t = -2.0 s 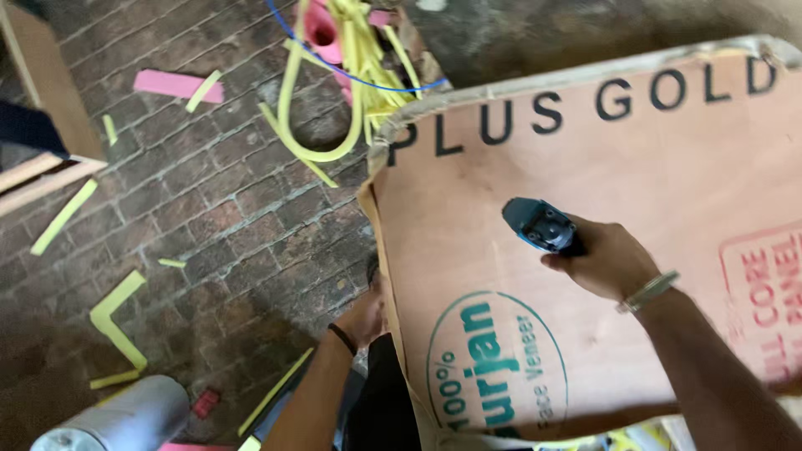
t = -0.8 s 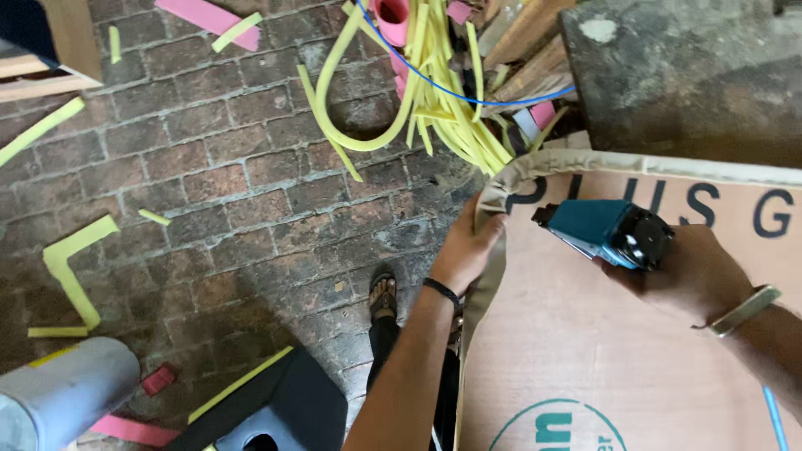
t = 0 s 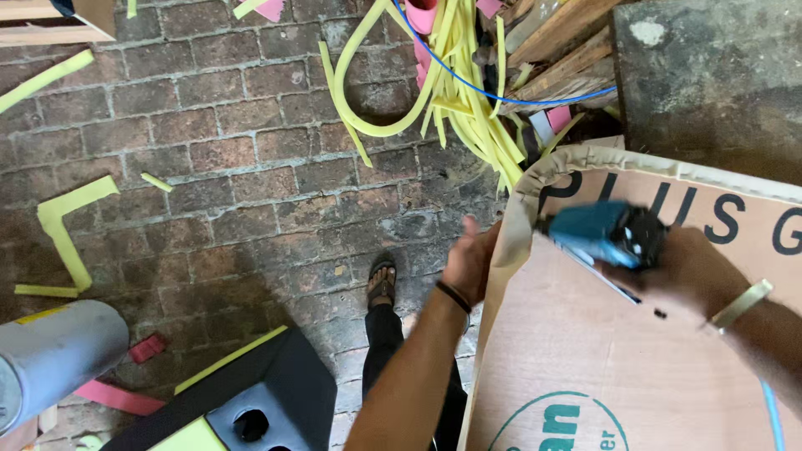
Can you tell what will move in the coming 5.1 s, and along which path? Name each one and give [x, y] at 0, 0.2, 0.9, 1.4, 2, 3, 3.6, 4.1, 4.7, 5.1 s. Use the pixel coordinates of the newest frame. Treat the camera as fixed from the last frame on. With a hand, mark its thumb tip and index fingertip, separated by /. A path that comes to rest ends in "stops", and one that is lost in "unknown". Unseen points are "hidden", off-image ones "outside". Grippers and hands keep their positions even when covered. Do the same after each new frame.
teal pneumatic staple gun: [606, 238] [605, 260] [593, 244] [572, 239] [663, 259] [658, 249] [567, 259] [572, 288] [642, 297] [642, 297]
plywood panel with beige upholstery: [664, 345] [672, 347] [678, 352] [678, 357] [671, 352] [658, 327] [685, 358] [682, 355] [672, 355] [656, 342]
left hand: [502, 228]/[524, 214] [503, 246]/[520, 232] [524, 256]/[496, 199] [530, 262]/[506, 196] [484, 272]/[516, 272] [513, 301]/[492, 232] [518, 285]/[497, 222] [514, 311]/[492, 247] [464, 316]/[494, 348] [480, 323]/[486, 281]
right hand: [601, 274]/[613, 258] [605, 290]/[622, 280] [590, 277]/[608, 264] [579, 273]/[592, 257] [638, 298]/[675, 259] [612, 286]/[677, 252] [581, 295]/[597, 289] [584, 327]/[601, 318] [487, 339]/[488, 363] [493, 341]/[502, 365]

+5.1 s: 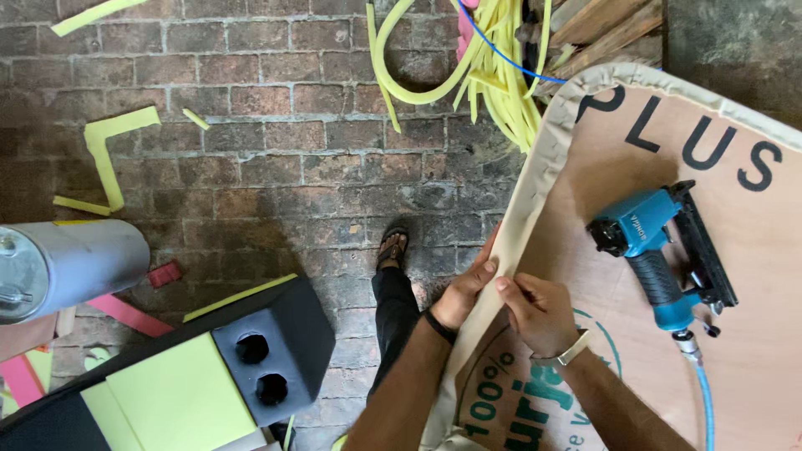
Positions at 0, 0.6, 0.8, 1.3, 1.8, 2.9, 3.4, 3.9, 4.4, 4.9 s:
teal pneumatic staple gun: [655, 244] [658, 210] [622, 238] [571, 244] [628, 266] [627, 242] [565, 250] [576, 280] [626, 297] [626, 297]
plywood panel with beige upholstery: [664, 294] [674, 292] [690, 307] [695, 307] [690, 294] [685, 290] [700, 287] [688, 282] stops
left hand: [489, 264]/[500, 232] [515, 246]/[508, 191] [518, 243]/[513, 187] [528, 256]/[515, 184] [471, 270]/[505, 274] [506, 266]/[502, 218] [512, 270]/[504, 214] [454, 275]/[490, 282] [450, 276]/[491, 269] [495, 326]/[490, 273]
right hand: [499, 282]/[505, 308] [639, 250]/[690, 205] [605, 274]/[615, 278] [572, 285]/[582, 274] [596, 303]/[624, 273] [610, 282]/[656, 233] [568, 283]/[585, 275] [572, 310]/[591, 293] [495, 319]/[498, 336] [506, 328]/[508, 328]

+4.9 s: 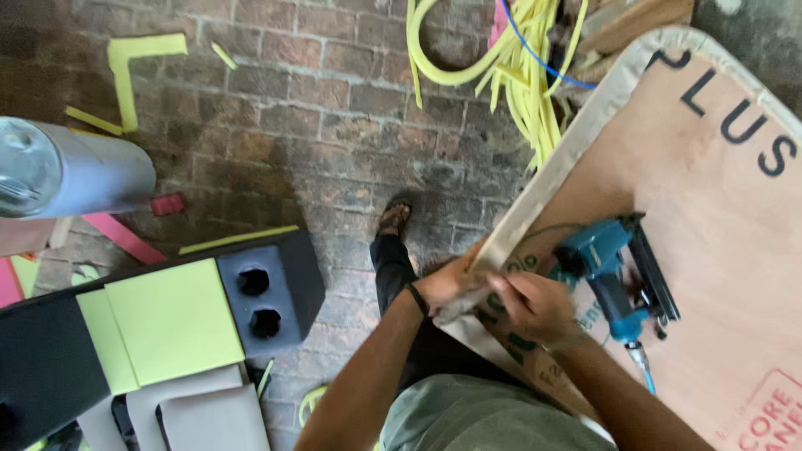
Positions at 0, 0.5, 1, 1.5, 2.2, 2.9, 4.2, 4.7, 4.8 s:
teal pneumatic staple gun: [614, 268] [611, 242] [568, 251] [542, 258] [535, 286] [587, 323] [587, 406] [605, 412] [604, 407]
plywood panel with beige upholstery: [664, 263] [663, 250] [684, 257] [688, 252] [674, 259] [685, 266] [623, 333] [660, 341] [684, 345]
left hand: [490, 286]/[492, 241] [505, 255]/[510, 218] [503, 257]/[504, 211] [500, 281]/[501, 218] [476, 312]/[479, 251] [482, 264]/[492, 231] [533, 191]/[517, 156] [424, 449]/[451, 419] [466, 402]/[458, 393]
right hand: [503, 284]/[503, 286] [584, 279]/[644, 232] [563, 285]/[579, 275] [545, 289]/[561, 271] [533, 316]/[560, 309] [560, 343]/[572, 361] [544, 394]/[545, 398] [553, 391]/[567, 399] [552, 386]/[563, 391]

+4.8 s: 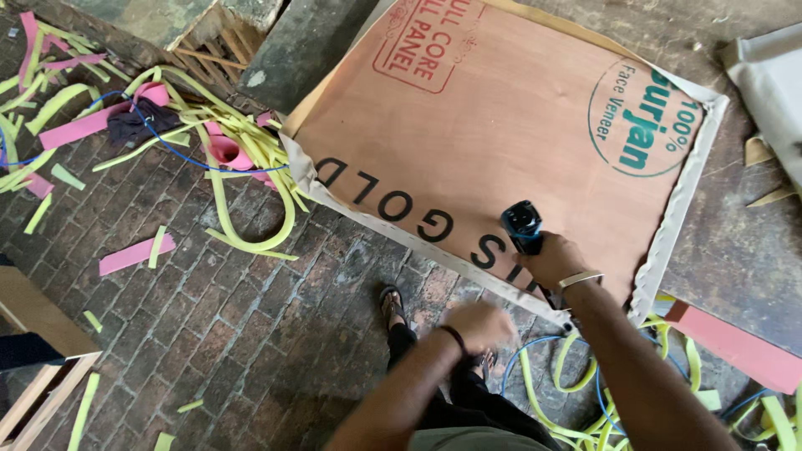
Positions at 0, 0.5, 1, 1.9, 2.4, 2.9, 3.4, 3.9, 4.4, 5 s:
teal pneumatic staple gun: [524, 231] [524, 232] [549, 200] [467, 161] [454, 151] [454, 151] [454, 151] [487, 126] [428, 181] [415, 210]
plywood panel with beige upholstery: [508, 144] [516, 152] [511, 139] [523, 127] [481, 138] [453, 141] [469, 123] [488, 110] stops
left hand: [511, 339]/[506, 341] [338, 161]/[296, 158] [373, 241]/[347, 253] [408, 227]/[404, 225] [366, 276]/[379, 261] [353, 263]/[368, 239] [407, 249]/[415, 244] [412, 233]/[416, 237] [412, 227]/[404, 241] [419, 231]/[404, 235]
right hand: [516, 258]/[532, 248] [518, 263]/[533, 255] [542, 232]/[555, 222] [491, 193]/[489, 149] [371, 248]/[380, 233] [364, 253]/[383, 248] [385, 248]/[395, 248] [516, 152]/[508, 99] [463, 186]/[458, 172] [446, 205]/[446, 193]

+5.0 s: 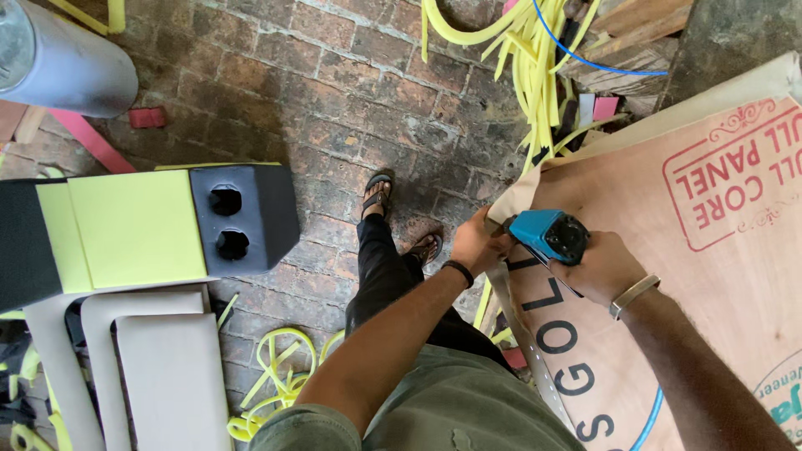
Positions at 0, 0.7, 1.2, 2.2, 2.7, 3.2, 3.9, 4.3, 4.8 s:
teal pneumatic staple gun: [549, 238] [643, 294] [643, 294] [643, 294] [651, 287] [535, 271] [630, 263] [653, 274] [661, 283]
plywood panel with beige upholstery: [677, 288] [661, 282] [655, 272] [661, 285] [660, 290] [665, 294] [646, 317] [640, 324] [622, 304]
left hand: [512, 233]/[499, 212] [493, 205]/[514, 226] [490, 212]/[509, 229] [505, 249]/[497, 231] [505, 253]/[496, 224] [505, 255]/[500, 226] [494, 225]/[486, 241] [505, 252]/[507, 234] [557, 140]/[596, 167]
right hand: [553, 267]/[566, 262] [526, 220]/[525, 242] [507, 223]/[507, 247] [570, 279]/[570, 266] [624, 308]/[670, 298] [529, 294]/[541, 290] [603, 278]/[615, 295] [624, 282]/[665, 278] [573, 188]/[564, 201]

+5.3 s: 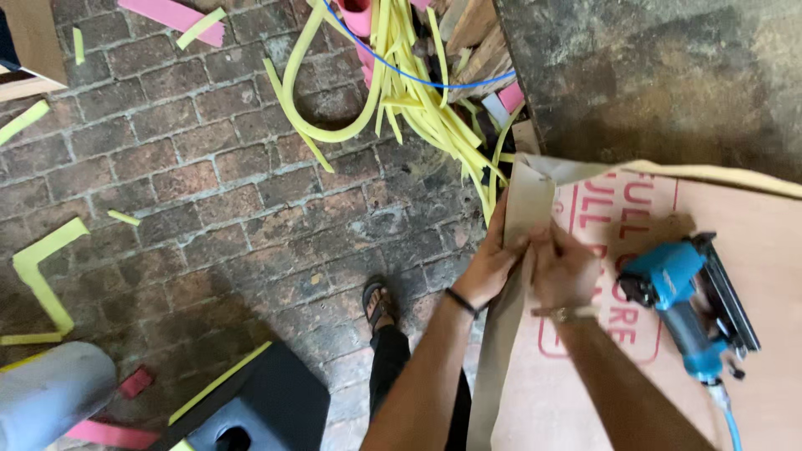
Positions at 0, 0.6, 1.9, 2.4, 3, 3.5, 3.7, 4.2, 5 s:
teal pneumatic staple gun: [685, 296] [687, 263] [678, 295] [678, 295] [686, 269] [603, 292] [603, 320] [700, 358] [700, 358]
plywood panel with beige upholstery: [664, 332] [685, 347] [691, 364] [678, 355] [695, 363] [709, 380] [705, 379] [708, 355] [707, 377]
left hand: [529, 239]/[507, 192] [546, 247]/[511, 175] [502, 265]/[539, 263] [518, 298]/[505, 248] [545, 301]/[511, 232] [550, 308]/[512, 231] [553, 319]/[509, 232] [510, 319]/[533, 323] [541, 348]/[514, 282]
right hand: [549, 229]/[543, 236] [639, 286]/[683, 261] [526, 305]/[518, 310] [535, 297]/[526, 312] [645, 303]/[673, 289] [601, 323]/[607, 311] [598, 349]/[612, 340] [569, 356]/[548, 356] [636, 360]/[667, 337]

